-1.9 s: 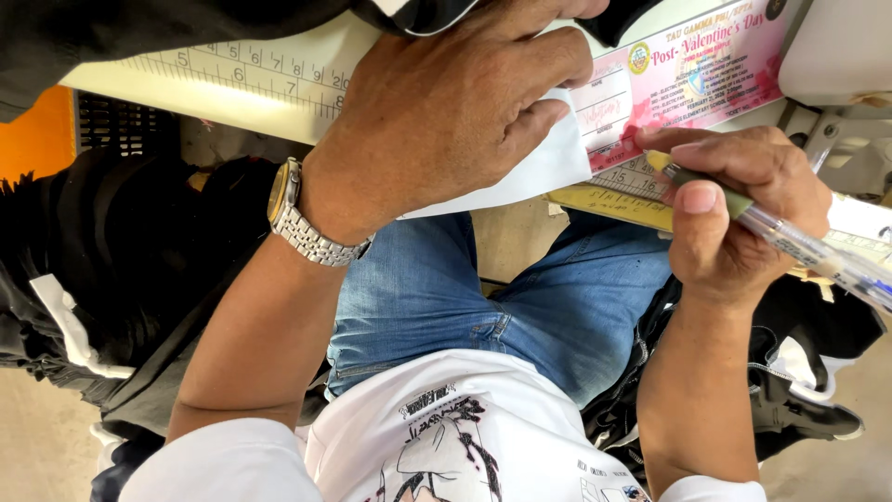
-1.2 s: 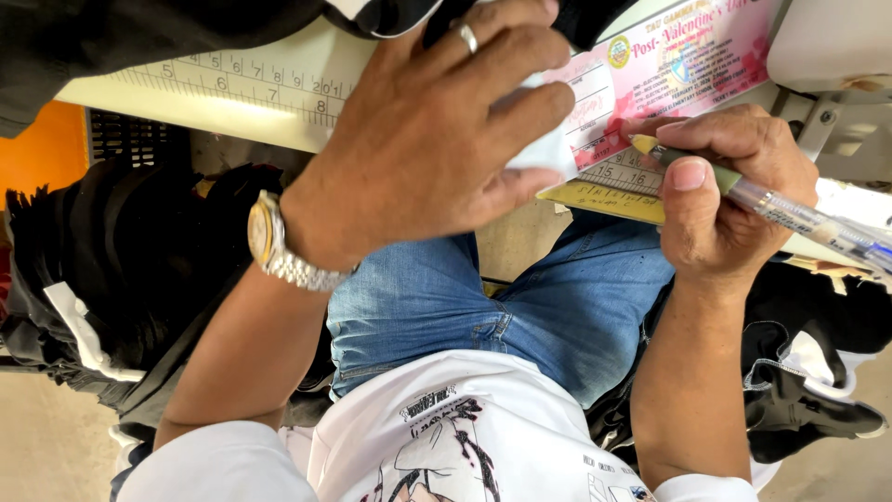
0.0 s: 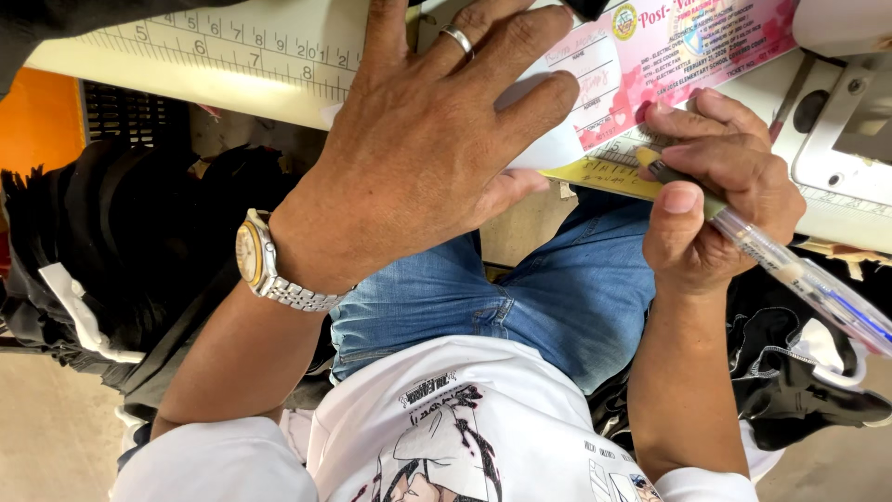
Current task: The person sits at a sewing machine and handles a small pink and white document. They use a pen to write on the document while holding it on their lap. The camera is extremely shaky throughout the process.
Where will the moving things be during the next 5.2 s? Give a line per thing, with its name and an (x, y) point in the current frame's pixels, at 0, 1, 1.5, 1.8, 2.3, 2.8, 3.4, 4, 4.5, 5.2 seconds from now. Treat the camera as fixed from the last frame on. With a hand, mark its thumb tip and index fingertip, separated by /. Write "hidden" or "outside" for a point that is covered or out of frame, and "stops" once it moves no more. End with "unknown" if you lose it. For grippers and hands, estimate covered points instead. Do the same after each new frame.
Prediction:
clear multicolor pen with green grip: (774, 259) (776, 213) (788, 192) (796, 206) (773, 162) (748, 136) (735, 133) (735, 133) (741, 132) (763, 135)
left hand: (536, 173)/(548, 87) (546, 92)/(536, 130) (569, 109)/(545, 141) (548, 110)/(535, 142) (525, 103)/(516, 143) (532, 106)/(519, 149) (551, 115)/(521, 130) (554, 112)/(516, 149) (549, 113)/(519, 139) (549, 119)/(519, 152)
right hand: (685, 186)/(674, 161) (704, 164)/(694, 129) (720, 149)/(710, 121) (717, 179)/(722, 146) (702, 117)/(704, 111) (662, 101)/(683, 107) (636, 103)/(653, 116) (632, 102)/(658, 115) (647, 94)/(668, 112) (694, 90)/(698, 115)

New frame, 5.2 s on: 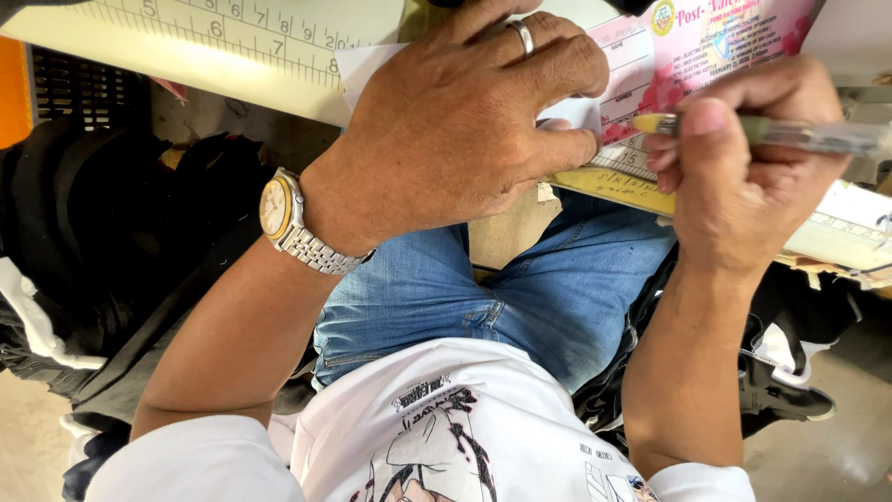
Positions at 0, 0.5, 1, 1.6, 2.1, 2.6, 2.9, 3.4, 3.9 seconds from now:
clear multicolor pen with green grip: (774, 134) (769, 151) (758, 152) (757, 153) (757, 148) (763, 148) (760, 149) (767, 146) (820, 152)
left hand: (577, 108)/(544, 140) (580, 115)/(566, 129) (590, 107)/(558, 132) (585, 111)/(558, 136) (579, 111)/(555, 136) (590, 114)/(560, 134) (583, 107)/(554, 135) (588, 120)/(562, 136) (582, 116)/(563, 140)
right hand: (714, 88)/(711, 113) (689, 107)/(697, 122) (673, 103)/(688, 122) (671, 101)/(682, 123) (678, 98)/(691, 120) (687, 96)/(699, 118) (683, 99)/(694, 124) (691, 92)/(702, 119) (777, 111)/(778, 124)

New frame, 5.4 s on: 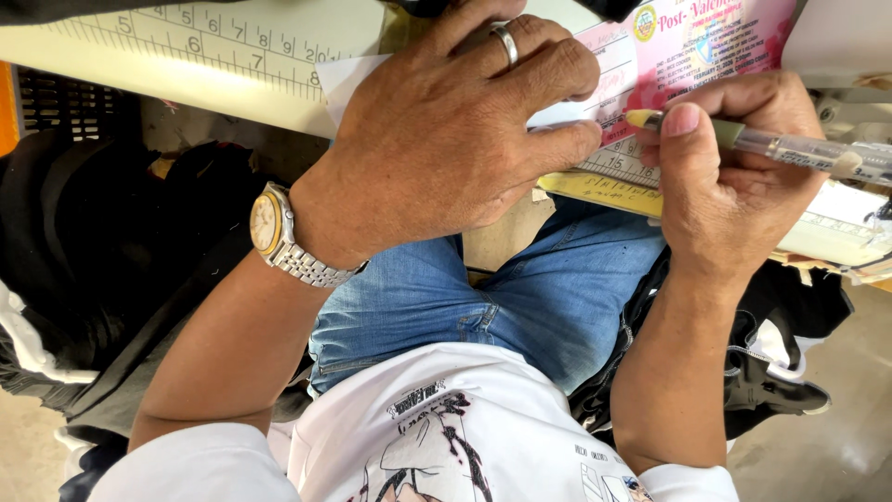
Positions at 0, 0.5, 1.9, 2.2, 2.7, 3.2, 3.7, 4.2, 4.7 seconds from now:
pink and white ticket booklet: (686, 46) (692, 47) (690, 45) (693, 44) (693, 45) (695, 46) (723, 67) (734, 93) (722, 107)
clear multicolor pen with green grip: (764, 144) (797, 143) (780, 133) (779, 136) (793, 132) (800, 132) (688, 253) (666, 241) (655, 245)
left hand: (563, 106)/(560, 130) (559, 104)/(560, 128) (562, 105)/(566, 121) (560, 105)/(573, 122) (563, 105)/(564, 125) (568, 107)/(572, 128) (567, 133)/(614, 146) (509, 129)/(552, 106) (336, 187)/(359, 181)
right hand: (683, 93)/(693, 115) (733, 100)/(736, 115) (697, 81)/(704, 105) (696, 85)/(707, 107) (719, 81)/(718, 111) (707, 76)/(708, 107) (677, 193)/(680, 147) (674, 177)/(664, 176) (664, 183)/(655, 179)

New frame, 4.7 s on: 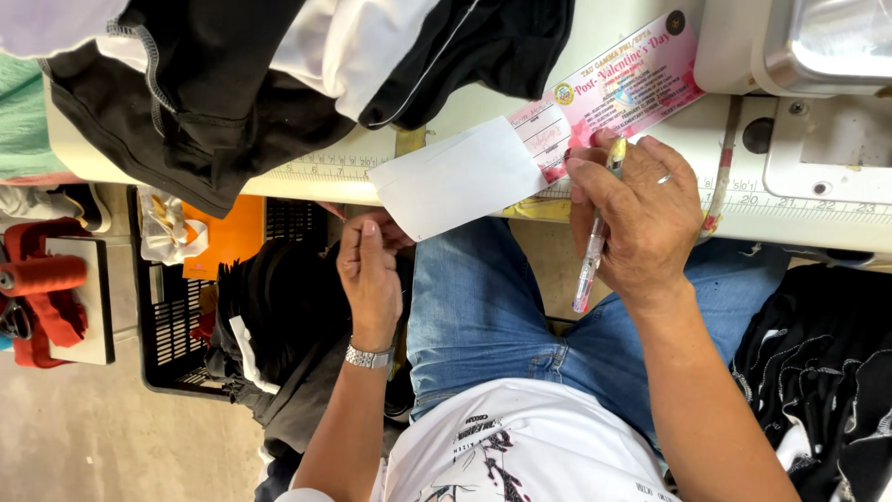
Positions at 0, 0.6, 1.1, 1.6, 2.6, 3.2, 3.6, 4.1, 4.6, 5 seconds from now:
pink and white ticket booklet: (608, 100) (597, 100) (592, 115) (593, 103) (602, 105) (593, 93) (588, 92) (592, 103) (610, 112) (601, 146)
clear multicolor pen with green grip: (598, 227) (596, 229) (594, 235) (629, 210) (684, 180) (681, 180) (677, 182) (658, 191) (669, 195) (650, 222)
left hand: (369, 225)/(388, 221) (380, 217)/(397, 229) (424, 211)/(422, 226) (438, 156)/(480, 157) (502, 173)/(502, 179) (490, 127)/(469, 144) (480, 140)/(477, 114) (488, 152)/(489, 140) (511, 144)/(506, 133) (493, 186)/(499, 161)
right hand: (586, 171)/(577, 170) (595, 169)/(573, 169) (550, 204)/(576, 181) (572, 190)/(605, 133) (626, 113)/(674, 77) (624, 109)/(660, 98) (624, 113)/(654, 100) (617, 123)/(649, 121) (633, 131)/(654, 115) (615, 170)/(640, 156)

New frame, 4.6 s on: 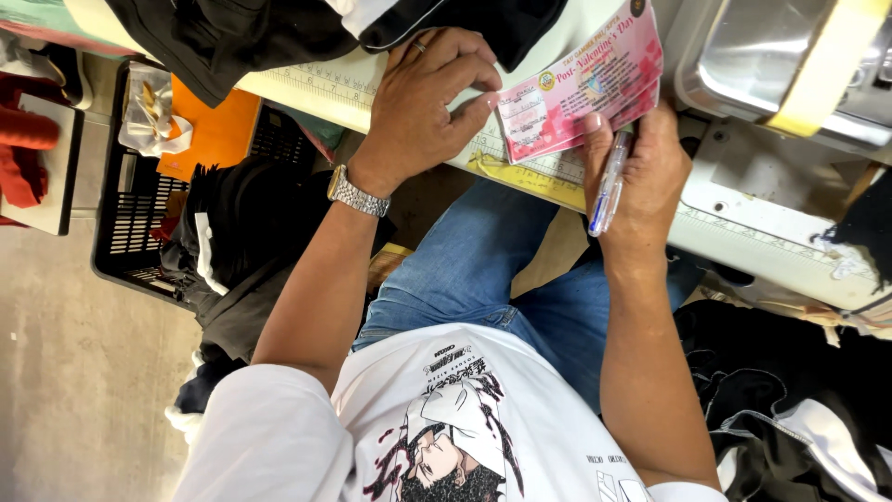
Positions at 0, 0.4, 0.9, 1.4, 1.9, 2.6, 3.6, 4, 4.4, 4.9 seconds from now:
pink and white ticket booklet: (581, 91) (563, 115) (553, 107) (539, 90) (569, 102) (557, 114) (559, 117) (544, 142) (555, 140) (560, 136)
clear multicolor pen with green grip: (610, 179) (588, 197) (592, 201) (593, 197) (669, 348) (656, 229) (499, 160) (477, 171) (487, 183) (500, 195)
left hand: (491, 98)/(489, 87) (462, 126)/(474, 104) (467, 142)/(475, 118) (509, 181)/(492, 105) (514, 167)/(515, 124) (479, 162)/(499, 120) (480, 282)/(491, 268) (497, 290)/(510, 281) (495, 336)/(511, 325) (478, 150)/(513, 131)
right hand: (595, 111)/(616, 104) (569, 140)/(595, 136) (560, 147)/(583, 137) (566, 136)/(590, 98) (664, 280)/(663, 256) (615, 210)/(618, 183) (526, 176)/(533, 152) (525, 185)/(478, 132) (552, 203)/(491, 147) (537, 193)/(507, 155)

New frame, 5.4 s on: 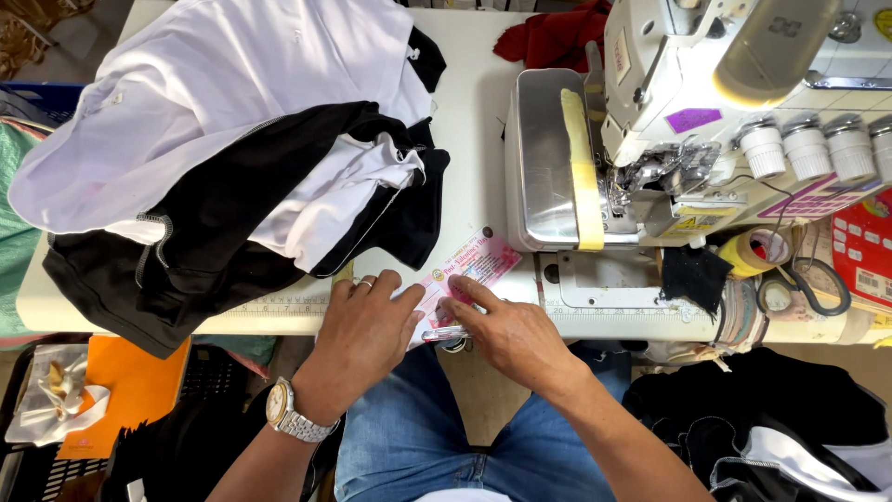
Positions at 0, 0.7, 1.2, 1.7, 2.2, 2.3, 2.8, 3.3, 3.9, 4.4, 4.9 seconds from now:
clear multicolor pen with green grip: (449, 333) (459, 316) (464, 313) (546, 319) (568, 352) (563, 341) (487, 325) (515, 327) stops
left hand: (417, 315)/(420, 294) (418, 303)/(424, 281) (418, 302)/(426, 283) (418, 303)/(425, 292) (419, 300)/(422, 276) (418, 300)/(421, 280) (416, 296)/(421, 280) (422, 301)/(421, 282) (421, 303)/(418, 282) (427, 312)/(420, 266) (435, 328)/(428, 287)
right hand: (476, 325)/(446, 305) (484, 326)/(460, 293) (480, 326)/(461, 292) (516, 309)/(489, 293) (524, 317)/(526, 290) (525, 316)/(533, 297) (469, 308)/(458, 300) (493, 301)/(500, 295) (489, 310)/(501, 307) (491, 307)/(500, 305) (496, 305)/(504, 304)

